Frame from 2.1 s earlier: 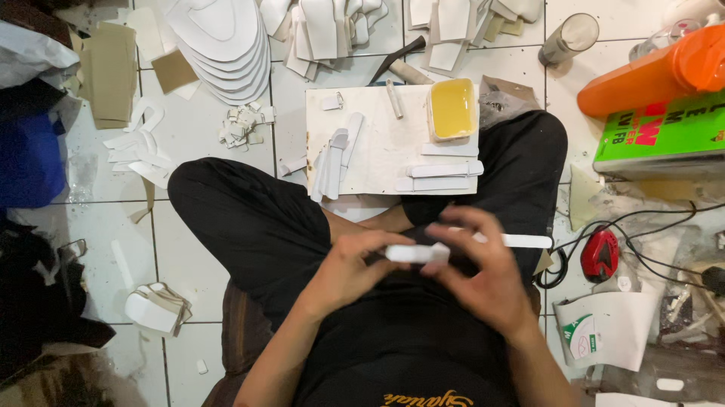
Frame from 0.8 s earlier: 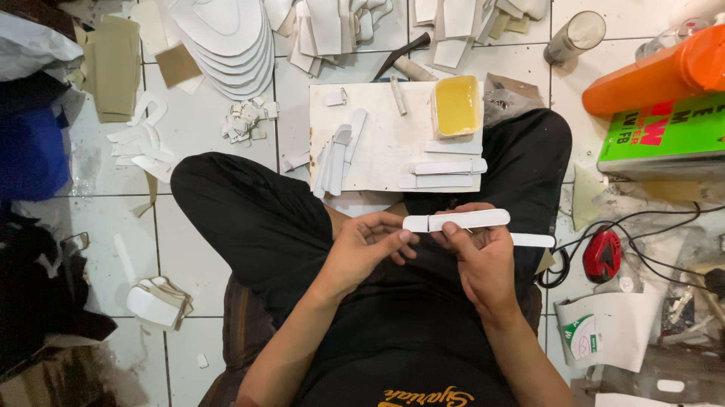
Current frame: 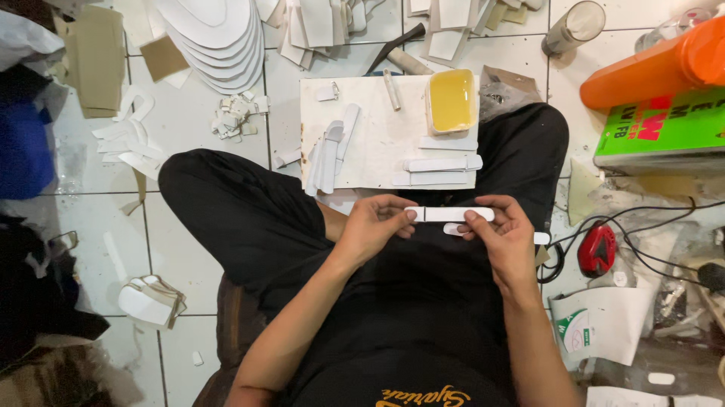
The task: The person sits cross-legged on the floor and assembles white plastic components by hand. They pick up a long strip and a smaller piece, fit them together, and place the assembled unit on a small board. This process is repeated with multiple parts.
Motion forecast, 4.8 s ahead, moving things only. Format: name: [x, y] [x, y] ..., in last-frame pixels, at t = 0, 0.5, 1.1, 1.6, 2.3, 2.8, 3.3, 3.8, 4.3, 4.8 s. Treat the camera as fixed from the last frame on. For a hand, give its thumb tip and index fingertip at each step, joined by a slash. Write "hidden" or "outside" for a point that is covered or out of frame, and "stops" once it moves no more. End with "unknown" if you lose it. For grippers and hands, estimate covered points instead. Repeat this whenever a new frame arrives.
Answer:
white strip with buckle tab: [450, 214] [434, 178] stops
white rounded strip: [449, 142] [449, 142] [449, 142] [449, 142] [457, 145] [411, 220] [426, 234] [414, 254] [411, 253] [416, 243]
left hand: [417, 215]/[415, 208] [396, 179]/[391, 175] [399, 187]/[397, 174] [401, 188]/[397, 171] [369, 179]/[371, 166] [426, 243]/[423, 225] [423, 265]/[443, 264] [410, 289]/[415, 295] [417, 311]/[409, 275] [347, 233]/[350, 247]
right hand: [468, 214]/[478, 201] [460, 178]/[469, 171] [464, 176]/[471, 175] [476, 174]/[481, 172] [481, 147]/[484, 138] [427, 252]/[436, 231] [423, 275]/[424, 269] [408, 280]/[412, 286] [433, 263]/[434, 273] [494, 241]/[486, 254]

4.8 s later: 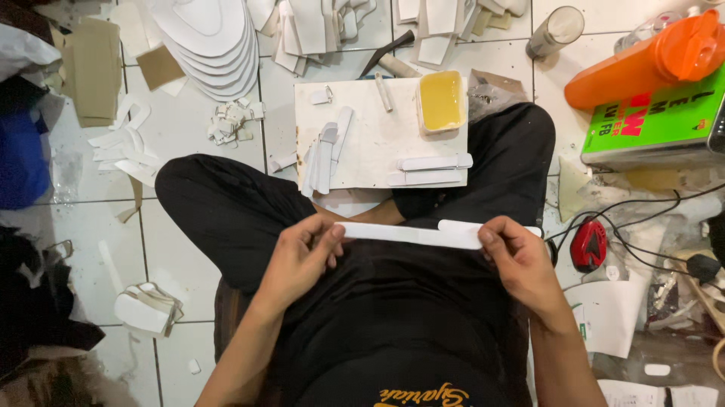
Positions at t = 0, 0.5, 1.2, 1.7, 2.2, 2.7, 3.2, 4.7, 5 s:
white rounded strip: [410, 235] [452, 276] [426, 241] [444, 250] [489, 262] [501, 236] [475, 231] [389, 185] [414, 171]
left hand: [342, 226]/[346, 240] [452, 285]/[461, 252] [435, 236]/[440, 220] [449, 253]/[455, 253] [437, 258]/[436, 255] [441, 234]/[444, 238] [402, 227]/[403, 231] [359, 189]/[377, 177] [294, 126]/[295, 106]
right hand: [486, 231]/[479, 244] [459, 265]/[459, 276] [416, 261]/[414, 263] [468, 241]/[474, 231] [529, 271]/[522, 263] [545, 242]/[546, 230] [523, 236]/[527, 224] [418, 179]/[417, 178] [443, 171]/[445, 168]

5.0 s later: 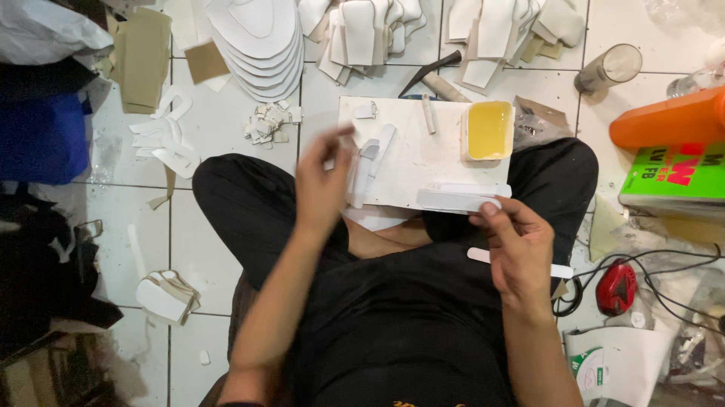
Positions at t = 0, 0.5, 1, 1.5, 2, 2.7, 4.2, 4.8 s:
white rounded strip: [458, 202] [468, 213] [448, 264] [441, 291] [433, 303] [446, 313] [487, 302] [490, 303]
small white buckle tab: [365, 111] [367, 111] [410, 200] hidden hidden [462, 258] [425, 290] [426, 302]
left hand: [347, 148]/[350, 128] [363, 121]/[363, 109] [414, 214]/[416, 187] [416, 235]/[424, 226] [436, 232]/[441, 236] [459, 265]/[465, 255] [434, 294]/[427, 292] [435, 306]/[427, 305]
right hand: [488, 207]/[490, 203] [497, 218]/[495, 214] [475, 255]/[470, 251] [479, 272]/[480, 267] [426, 309]/[420, 279] [442, 292]/[441, 298] [510, 305]/[509, 295] [518, 304]/[533, 300]

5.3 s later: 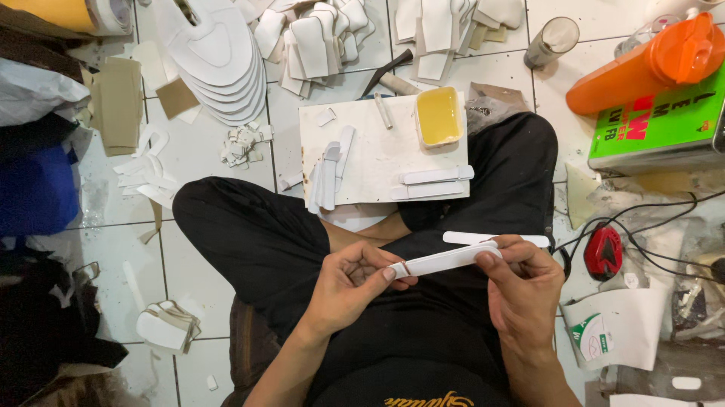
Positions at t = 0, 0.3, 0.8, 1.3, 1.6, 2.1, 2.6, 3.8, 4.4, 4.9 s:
white rounded strip: [445, 260] [442, 254] [432, 235] [425, 184] [425, 183] [426, 185] [422, 190] stops
long white creased strip: [496, 239] [496, 239] [496, 239] [496, 239] [496, 239] [496, 239] [490, 238] [418, 233] [400, 219] [411, 230]
small white buckle tab: [398, 270] [402, 254] [397, 237] [400, 192] stops
left hand: [396, 271]/[391, 275] [402, 253]/[404, 248] [417, 241]/[414, 234] [397, 192]/[397, 194] [396, 190]/[392, 195] [392, 190]/[383, 196] [356, 202]/[351, 215] [402, 238]/[400, 217] [384, 221]/[380, 221] [390, 234]/[396, 213]
right hand: [480, 258]/[497, 261] [478, 254]/[505, 223] [460, 241]/[464, 229] [456, 186]/[462, 180] [457, 184]/[464, 180] [461, 185]/[465, 180] [531, 239]/[532, 219] [436, 244]/[435, 223] [433, 225]/[432, 225] [446, 231]/[441, 229]

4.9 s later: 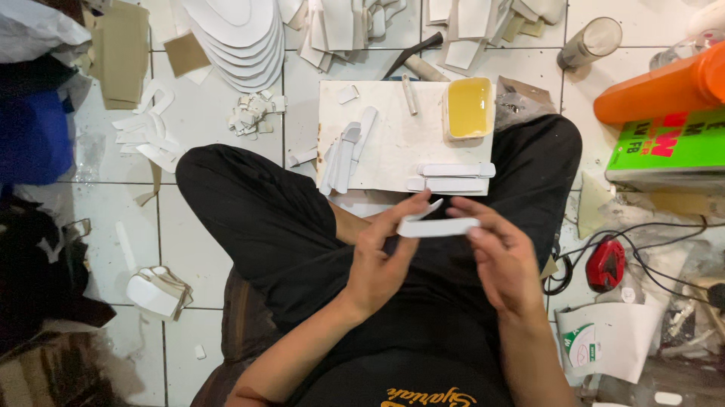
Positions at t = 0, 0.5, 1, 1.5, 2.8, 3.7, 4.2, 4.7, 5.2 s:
long white creased strip: [437, 226] [503, 241] stops
white rounded strip: [365, 130] [365, 130] [365, 130] [385, 166] [433, 222] hidden hidden [416, 279] [422, 289]
left hand: [417, 228]/[427, 207] [424, 236]/[420, 219] [345, 151]/[330, 142] [351, 149]/[337, 133] [401, 243]/[399, 234] [424, 266]/[449, 262] [420, 268]/[442, 282] [399, 340]/[396, 369] [434, 286]/[448, 271]
right hand: [471, 231]/[465, 228] [548, 245]/[546, 249] [400, 165]/[387, 147] [398, 175]/[393, 156] [459, 226]/[462, 206] [443, 276]/[443, 265] [442, 272]/[441, 282] [434, 254]/[427, 267] [484, 270]/[483, 264]

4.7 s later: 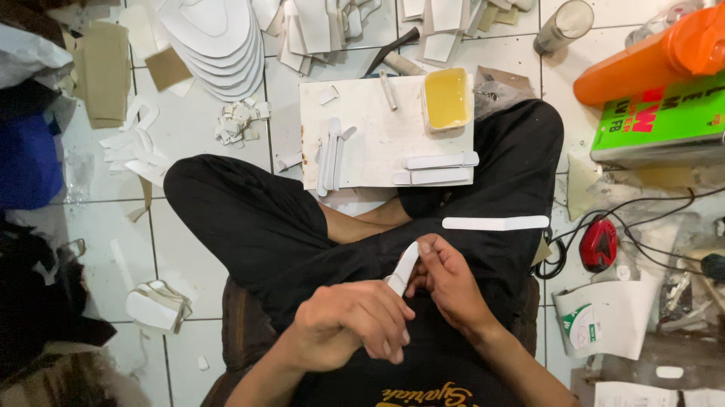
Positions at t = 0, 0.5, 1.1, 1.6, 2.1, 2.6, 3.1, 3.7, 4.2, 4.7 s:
white rounded strip: [403, 269] [409, 280] [413, 278] [424, 269] [413, 231] [408, 255] [463, 251] [485, 244] [484, 276] [503, 226]
small white buckle tab: hidden hidden hidden hidden [402, 237] [398, 232] [394, 227] [403, 256] [411, 262] [422, 224]
left hand: [377, 325]/[378, 354] [418, 273]/[433, 258] [420, 273]/[426, 274] [418, 275]/[430, 279] [414, 245]/[423, 224] [391, 233]/[405, 217] [392, 235]/[410, 221] [417, 253]/[431, 253] [441, 275]/[431, 282] [447, 227]/[443, 235]
right hand: [421, 244]/[416, 257] [466, 254]/[465, 249] [478, 235]/[475, 229] [487, 210]/[466, 204] [409, 259]/[429, 245] [408, 271]/[412, 250] [483, 254]/[481, 242] [498, 256]/[497, 238] [496, 295]/[486, 272] [542, 225]/[543, 224]

